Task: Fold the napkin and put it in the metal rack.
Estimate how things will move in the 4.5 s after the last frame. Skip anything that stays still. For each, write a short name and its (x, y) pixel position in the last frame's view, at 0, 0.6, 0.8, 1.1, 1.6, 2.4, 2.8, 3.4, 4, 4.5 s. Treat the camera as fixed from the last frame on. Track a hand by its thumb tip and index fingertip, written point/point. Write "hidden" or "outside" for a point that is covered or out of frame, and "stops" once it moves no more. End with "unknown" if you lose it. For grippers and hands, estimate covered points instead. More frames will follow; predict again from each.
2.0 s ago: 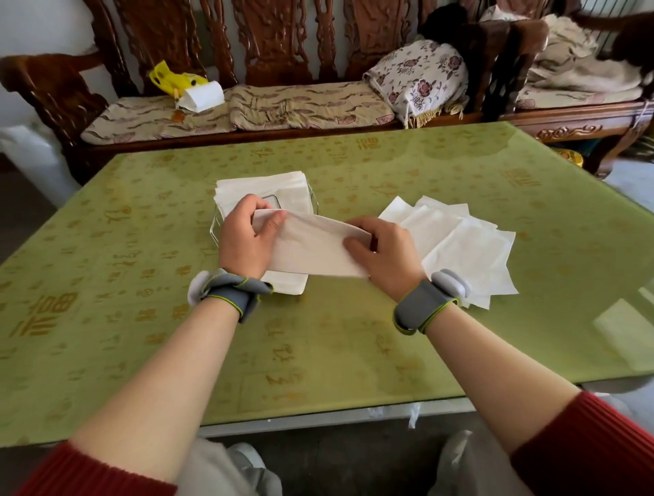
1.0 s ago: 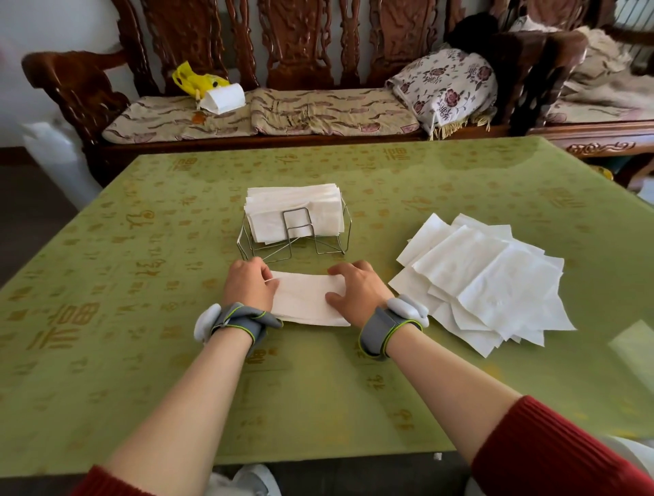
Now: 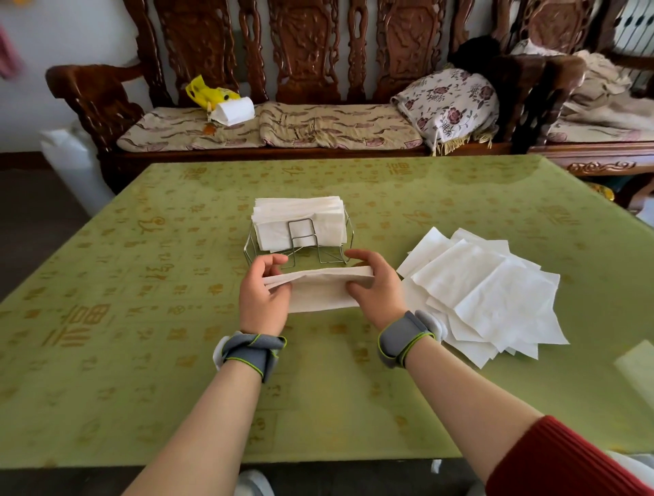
white paper napkin: (319, 289) (309, 215) (304, 222) (304, 233) (309, 247) stops
white paper napkin: (508, 302) (508, 302) (508, 302) (508, 302) (508, 302) (508, 302) (511, 296) (512, 295) (383, 321) (360, 327)
left hand: (279, 290)/(286, 266) (263, 212)/(274, 206) (264, 218)/(272, 213) (274, 223)/(275, 225) (276, 232)/(276, 218) (434, 318)/(449, 297) (442, 299)/(459, 294) (462, 296)/(469, 294) (327, 328)/(350, 331) (343, 336)/(336, 314)
right hand: (355, 289)/(347, 255) (347, 208)/(331, 188) (344, 210)/(328, 202) (343, 217)/(329, 206) (350, 233)/(343, 207) (480, 308)/(454, 283) (483, 310)/(463, 282) (477, 300)/(460, 274) (393, 326)/(377, 303) (387, 319)/(373, 301)

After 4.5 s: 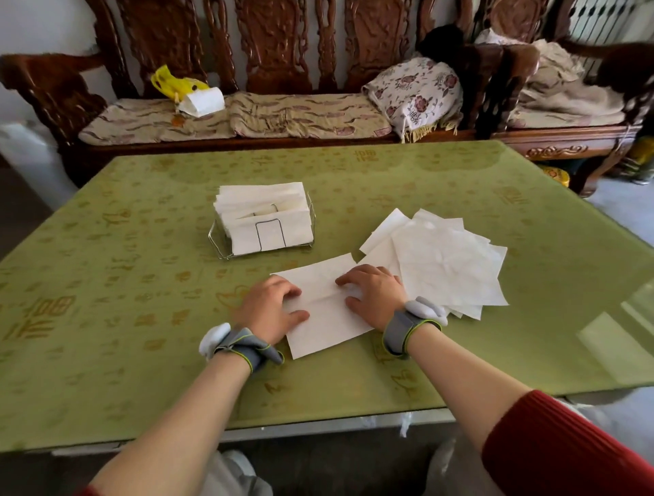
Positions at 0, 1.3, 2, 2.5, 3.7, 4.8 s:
white paper napkin: (322, 304) (285, 297) (285, 302) (285, 302) (285, 302) hidden
white paper napkin: (448, 264) (448, 264) (452, 263) (431, 272) (297, 276) (289, 293)
left hand: (307, 313)/(300, 294) (249, 289)/(254, 286) (384, 279)/(396, 265) (394, 270)/(403, 260) (252, 252)/(249, 252) (289, 287)/(296, 278)
right hand: (347, 295)/(335, 279) (322, 278)/(303, 274) (410, 268)/(390, 251) (425, 266)/(420, 241) (339, 257)/(340, 252) (336, 277)/(326, 271)

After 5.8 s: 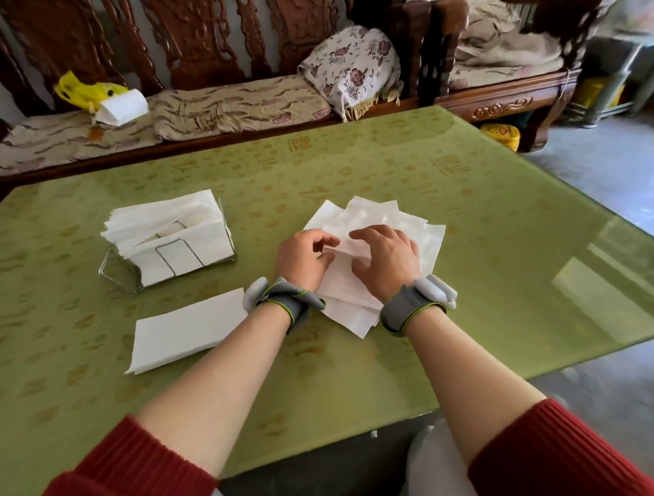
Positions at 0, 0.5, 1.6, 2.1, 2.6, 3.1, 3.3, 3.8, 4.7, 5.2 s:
white paper napkin: (368, 261) (251, 305) (183, 333) (187, 332) (179, 323) (172, 313) (145, 268) (135, 205) (176, 213) (175, 230)
left hand: (329, 254)/(337, 241) (227, 276)/(231, 272) (150, 320)/(151, 321) (152, 320)/(153, 312) (157, 319)/(140, 307) (154, 319)/(142, 296) (125, 273)/(113, 251) (112, 205)/(109, 202) (153, 220)/(153, 206) (159, 249)/(169, 249)
right hand: (356, 258)/(351, 233) (287, 277)/(288, 277) (232, 303)/(230, 282) (230, 302)/(235, 282) (233, 290)/(230, 286) (224, 285)/(217, 277) (203, 241)/(190, 235) (212, 214)/(188, 204) (213, 220)/(216, 211) (203, 209)/(204, 207)

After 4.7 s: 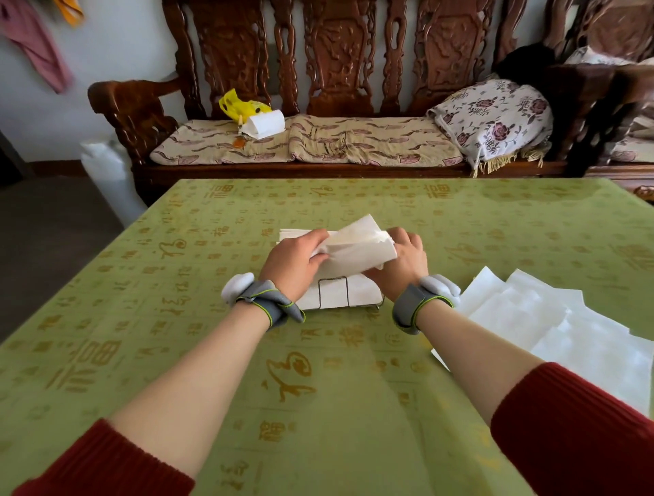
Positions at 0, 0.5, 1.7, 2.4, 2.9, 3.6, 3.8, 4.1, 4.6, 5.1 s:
white paper napkin: (349, 252) (339, 266) (345, 272) (349, 279) (333, 288) hidden hidden hidden hidden hidden
white paper napkin: hidden hidden hidden hidden hidden (537, 380) (537, 376) (536, 382) (539, 384) (510, 392)
left hand: (325, 252)/(325, 238) (315, 280)/(322, 281) (326, 267)/(321, 259) (335, 282)/(332, 269) (472, 406)/(475, 384) (477, 385)/(487, 360) (487, 375)/(485, 363) (497, 384)/(485, 366) (498, 397)/(492, 383) (435, 352)/(418, 338)
right hand: (369, 261)/(370, 252) (364, 249)/(362, 246) (366, 262)/(363, 256) (385, 282)/(382, 257) (479, 375)/(463, 347) (531, 391)/(503, 358) (523, 389)/(499, 357) (518, 387)/(502, 355) (521, 389)/(498, 359) (524, 368)/(513, 354)

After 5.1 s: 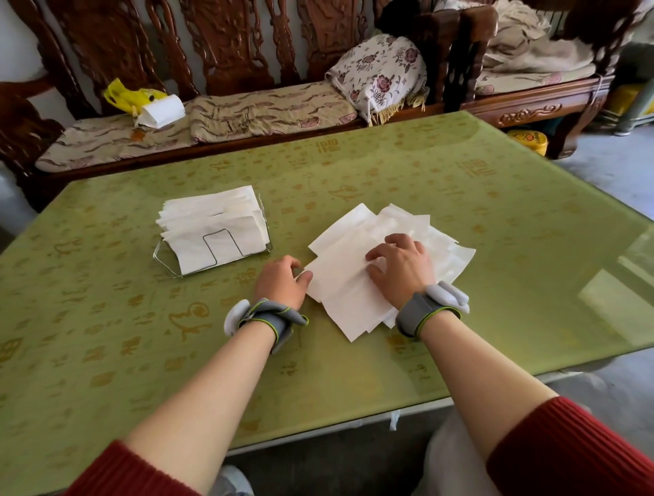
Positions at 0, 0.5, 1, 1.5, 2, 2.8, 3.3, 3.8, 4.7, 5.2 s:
white paper napkin: (360, 281) (344, 276) (260, 277) (255, 304) (218, 310) (218, 323) (215, 335) (215, 335) (215, 335) hidden
white paper napkin: hidden hidden hidden hidden hidden (367, 260) (367, 263) (351, 271) (241, 304) (217, 319)
left hand: (310, 270)/(299, 264) (299, 265)/(293, 263) (220, 257)/(213, 249) (239, 319)/(233, 292) (192, 282)/(187, 282) (242, 316)/(248, 304) (322, 295)/(340, 290) (267, 294)/(300, 269) (221, 282)/(193, 313) (180, 300)/(157, 296)
right hand: (374, 264)/(369, 257) (353, 259)/(368, 222) (315, 257)/(314, 264) (312, 263)/(307, 235) (278, 279)/(290, 281) (297, 286)/(280, 278) (371, 275)/(345, 259) (373, 262)/(376, 228) (302, 271)/(292, 252) (268, 267)/(262, 266)

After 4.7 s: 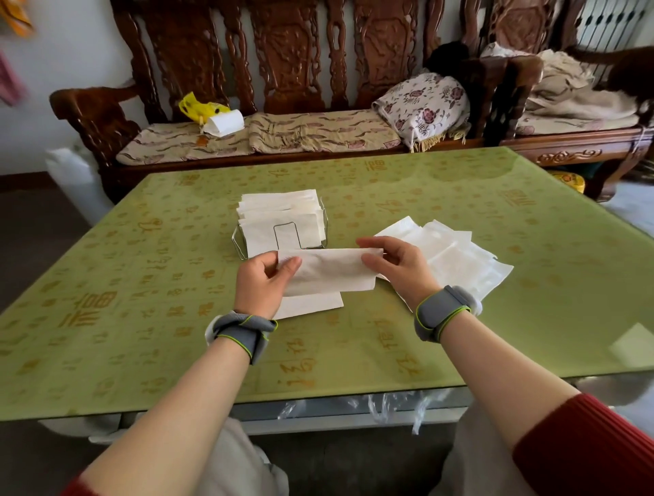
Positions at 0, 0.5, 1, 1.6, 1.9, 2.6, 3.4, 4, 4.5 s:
white paper napkin: (327, 271) (297, 286) (289, 286) (298, 289) (293, 287) (293, 287) (293, 287) hidden hidden
white paper napkin: hidden (431, 266) (431, 266) (431, 266) (431, 266) (412, 257) (354, 258) (339, 274) (331, 268)
left hand: (302, 257)/(281, 278) (256, 274)/(241, 266) (256, 284)/(257, 276) (275, 290)/(279, 281) (367, 291)/(376, 273) (384, 263)/(406, 234) (329, 264)/(331, 263) (315, 264)/(306, 230) (294, 275)/(298, 247)
right hand: (364, 259)/(358, 243) (331, 256)/(326, 254) (325, 265)/(313, 259) (340, 276)/(323, 273) (395, 264)/(377, 248) (406, 269)/(403, 231) (371, 240)/(377, 203) (367, 249)/(368, 225) (368, 256)/(368, 223)

